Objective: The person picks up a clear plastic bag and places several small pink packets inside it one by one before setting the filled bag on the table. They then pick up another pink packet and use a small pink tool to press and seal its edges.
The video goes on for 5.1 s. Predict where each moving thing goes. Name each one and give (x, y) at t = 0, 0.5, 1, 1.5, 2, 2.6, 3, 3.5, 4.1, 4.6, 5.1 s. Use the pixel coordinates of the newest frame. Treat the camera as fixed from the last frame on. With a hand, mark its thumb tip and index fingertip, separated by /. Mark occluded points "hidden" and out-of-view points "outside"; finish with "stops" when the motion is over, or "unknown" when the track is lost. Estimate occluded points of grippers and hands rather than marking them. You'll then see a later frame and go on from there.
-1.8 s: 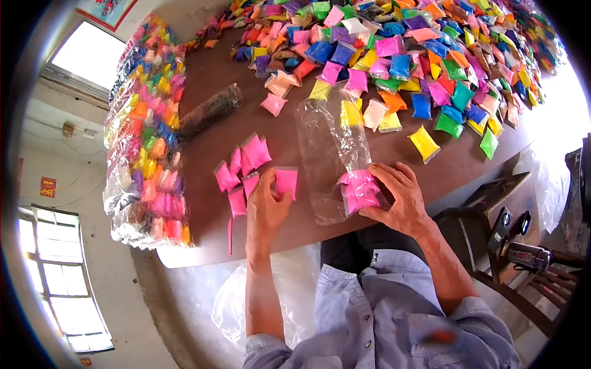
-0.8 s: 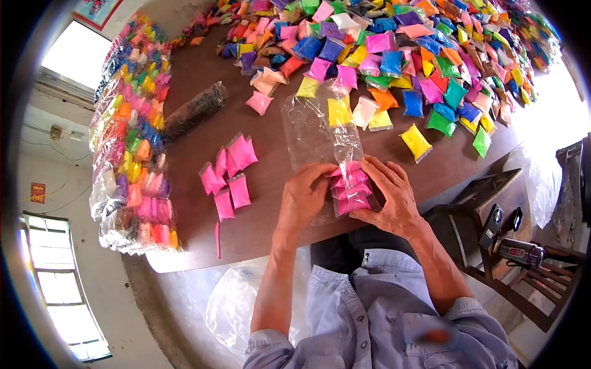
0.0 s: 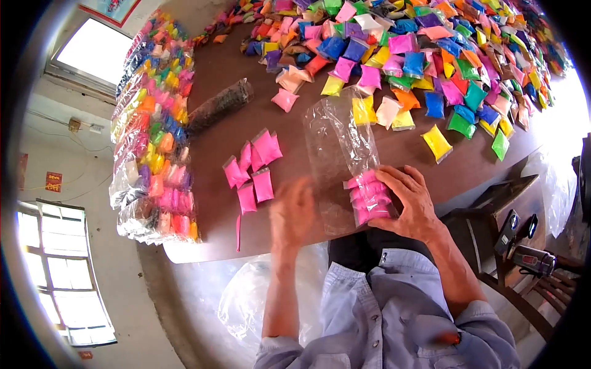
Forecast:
pink packet: (263, 185) (282, 191) (332, 170) (362, 168) (366, 170) (365, 172) (365, 173) (365, 171) (366, 168) (368, 166) (362, 170)
pink packet: (247, 198) (247, 198) (247, 198) (247, 198) (247, 198) (247, 198) (246, 196) (279, 193) (346, 160) (364, 161) (362, 162)
left hand: (308, 190)/(308, 178) (284, 196)/(273, 179) (324, 176)/(319, 166) (344, 176)/(346, 168) (347, 178)/(351, 167) (327, 187)/(328, 173) (250, 199)/(238, 192) (287, 196)/(273, 183) (343, 169)/(340, 158) (350, 170)/(350, 157) (342, 175)/(350, 160)
right hand: (374, 221)/(378, 173) (375, 220)/(379, 172) (375, 220)/(379, 170) (373, 221)/(384, 160) (375, 221)/(383, 166) unknown

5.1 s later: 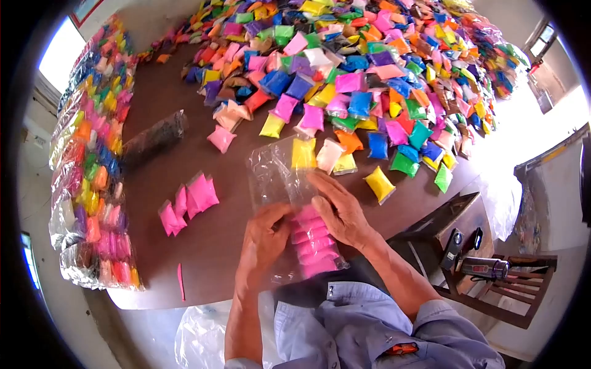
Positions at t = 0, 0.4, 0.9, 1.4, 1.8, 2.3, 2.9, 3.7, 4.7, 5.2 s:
clear plastic bag: (295, 208) (296, 214) (294, 221) (295, 221) (296, 222) (296, 221) (300, 227) stops
pink packet: (310, 235) (318, 238) (317, 241) (318, 241) (318, 241) (317, 241) (325, 249) stops
pink packet: (308, 225) (316, 228) (312, 231) (313, 230) (313, 231) (312, 231) (320, 240) stops
pink packet: (306, 214) (311, 214) (305, 220) (308, 221) (309, 222) (306, 223) (316, 232) stops
pink packet: (200, 192) (200, 192) (200, 192) (198, 190) (196, 189) (281, 204) (309, 217) stops
pink packet: (211, 191) (211, 191) (211, 191) (211, 191) (211, 191) (211, 191) (211, 191) (216, 198) (295, 210) (299, 210)
left hand: (284, 223)/(292, 208) (293, 223)/(300, 209) (287, 231)/(288, 212) (197, 192)/(194, 186) (195, 191)/(187, 173) (272, 215)/(266, 205) (293, 228)/(294, 219) (210, 201)/(210, 182) (285, 222)/(282, 208) (265, 221)/(262, 207)
right hand: (314, 201)/(312, 176) (313, 200)/(313, 187) (313, 198)/(313, 193) (317, 196)/(314, 193) (316, 198)/(314, 195) (312, 201)/(312, 193) (311, 201)/(314, 197) (313, 200)/(314, 197) (310, 201)/(311, 189) (310, 202)/(311, 191)

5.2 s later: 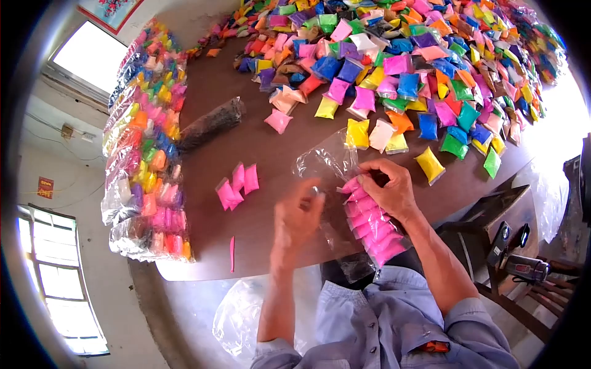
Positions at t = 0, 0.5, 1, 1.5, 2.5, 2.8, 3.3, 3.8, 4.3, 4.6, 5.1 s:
pink packet: (238, 177) (239, 173) (256, 183) (348, 178) stops
pink packet: (224, 193) (224, 193) (224, 193) (224, 193) (220, 209) (232, 218) (324, 172) (345, 164) stops
pink packet: (251, 179) (251, 179) (251, 179) (251, 179) (251, 179) (251, 179) (251, 179) (251, 179) (251, 179) (256, 179) (315, 166)
left hand: (318, 196)/(316, 183) (230, 171)/(234, 158) (246, 184)/(245, 171) (336, 187)/(333, 180) (223, 211)/(216, 200) (233, 219)/(224, 208) (323, 177)/(313, 167) (326, 176)/(329, 165) (287, 176)/(284, 163) (253, 180)/(250, 168) (306, 171)/(302, 167)
right hand: (361, 178)/(363, 168) (362, 179)/(364, 168) (362, 178)/(364, 169) (362, 175)/(364, 166) (362, 175)/(363, 165) (362, 174)/(363, 165) (362, 174)/(363, 161) (362, 175)/(363, 154) stops

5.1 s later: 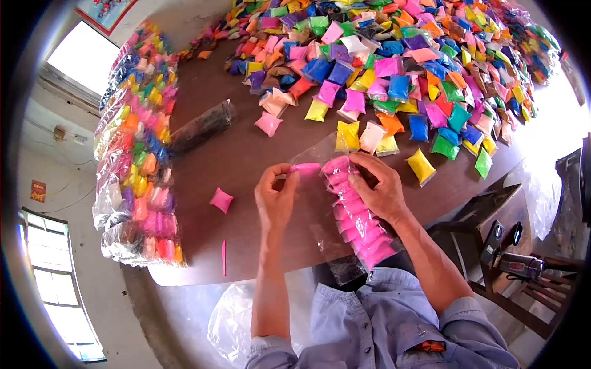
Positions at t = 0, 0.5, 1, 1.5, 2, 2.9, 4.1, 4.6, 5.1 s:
clear plastic bag: (344, 205) (343, 205) (343, 203) (344, 208) (343, 208) (345, 204) (330, 213) (294, 214) (290, 219)
pink packet: (362, 232) (361, 232) (360, 230) (363, 233) (363, 232) (360, 230) hidden (288, 227) (285, 234)
pink packet: (356, 222) (355, 222) (355, 221) (358, 224) (358, 222) (356, 220) hidden (296, 223) (293, 228)
pink packet: (351, 211) (351, 212) (352, 210) (354, 213) (353, 211) (352, 211) hidden (302, 218) (301, 223)
pink packet: (348, 199) (349, 199) (349, 199) (350, 200) (348, 200) (348, 200) hidden (310, 213) (310, 216)
pink packet: (344, 188) (345, 188) (346, 188) (345, 189) (343, 189) (345, 189) hidden (320, 206) (318, 209)
pink packet: (340, 178) (342, 178) (341, 179) (341, 179) (339, 179) (340, 179) hidden (328, 200) (325, 203)
pink packet: (336, 166) (337, 166) (336, 165) (338, 168) (336, 169) (336, 166) hidden (331, 205) (320, 206)
pink packet: (306, 169) (325, 160) (336, 157) (334, 158) (333, 158) (333, 158) hidden (345, 190) hidden
pink packet: (222, 200) (222, 200) (222, 200) (227, 197) (263, 186) (325, 152) hidden hidden hidden
left hand: (296, 174)/(293, 169) (312, 172)/(309, 165) (320, 164)/(322, 157) (233, 193)/(227, 184) (259, 192)/(251, 183) (309, 163)/(308, 152) (366, 261)/(323, 237) (295, 247)/(260, 220) (303, 249)/(267, 223)
right hand: (353, 179)/(352, 156) (355, 166)/(355, 147) (351, 163)/(349, 143) (351, 166)/(347, 148) (350, 167)/(346, 148) (349, 168)/(346, 147) (350, 177)/(354, 157) (355, 214)/(356, 193) (335, 198)/(326, 178)

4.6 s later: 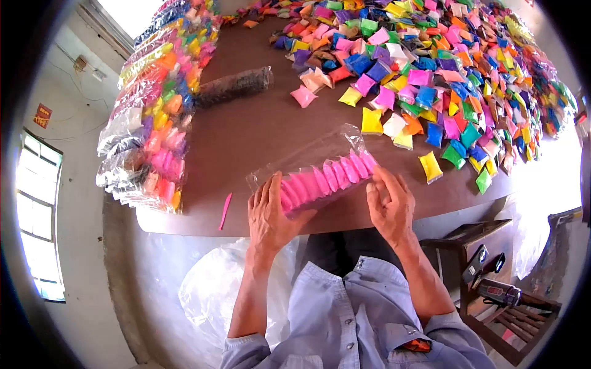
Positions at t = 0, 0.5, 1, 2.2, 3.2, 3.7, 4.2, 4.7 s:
clear plastic bag: (316, 175) (311, 179) (310, 177) (305, 188) (308, 187) (303, 194) stops
pink packet: (307, 186) (301, 193) hidden (293, 207) hidden hidden hidden hidden
pink packet: (315, 184) (311, 188) hidden (302, 203) hidden hidden hidden hidden
pink packet: (322, 181) (320, 185) (321, 188) (312, 198) hidden hidden hidden hidden
pink packet: (331, 177) (330, 180) (331, 182) (322, 193) hidden hidden hidden hidden
pink packet: (341, 173) (339, 175) (340, 177) (331, 188) hidden hidden hidden hidden
pink packet: (350, 170) (347, 171) (348, 173) (340, 184) hidden hidden hidden hidden
pink packet: (359, 166) (357, 165) hidden (348, 179) hidden hidden hidden hidden
left hand: (305, 210)/(281, 175) (315, 212)/(288, 177) (327, 205)/(300, 172) (299, 223)/(265, 191) (254, 195)/(248, 186) (250, 194)/(247, 188) stops
right hand: (372, 187)/(376, 168) (356, 170)/(353, 150) (353, 169)/(350, 153) (350, 164)/(352, 161) (266, 203)/(263, 195) (268, 210)/(264, 213) (266, 211)/(266, 208) (280, 210)/(278, 202)

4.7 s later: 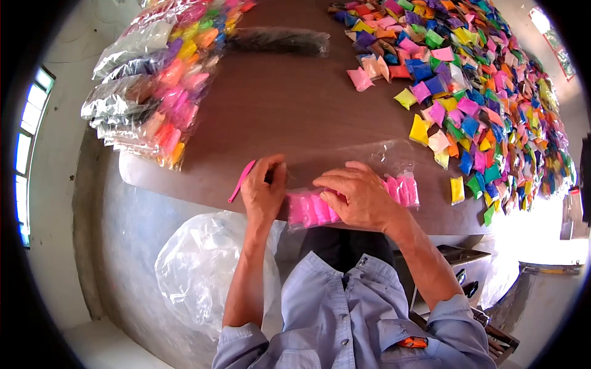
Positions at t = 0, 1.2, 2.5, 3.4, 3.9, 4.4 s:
clear plastic bag: (351, 186) (350, 187) (357, 184) (358, 186) (359, 191) (360, 197)
left hand: (280, 165)/(279, 159) (280, 164)/(278, 158) (290, 161)/(279, 148) (296, 171)/(294, 160) (310, 182)/(303, 167) (313, 199)/(302, 185)
right hand: (324, 198)/(320, 187) (380, 182)/(381, 176) (331, 198)/(330, 196) (404, 172)/(412, 140) (398, 172)/(399, 140) (395, 169)/(394, 167)

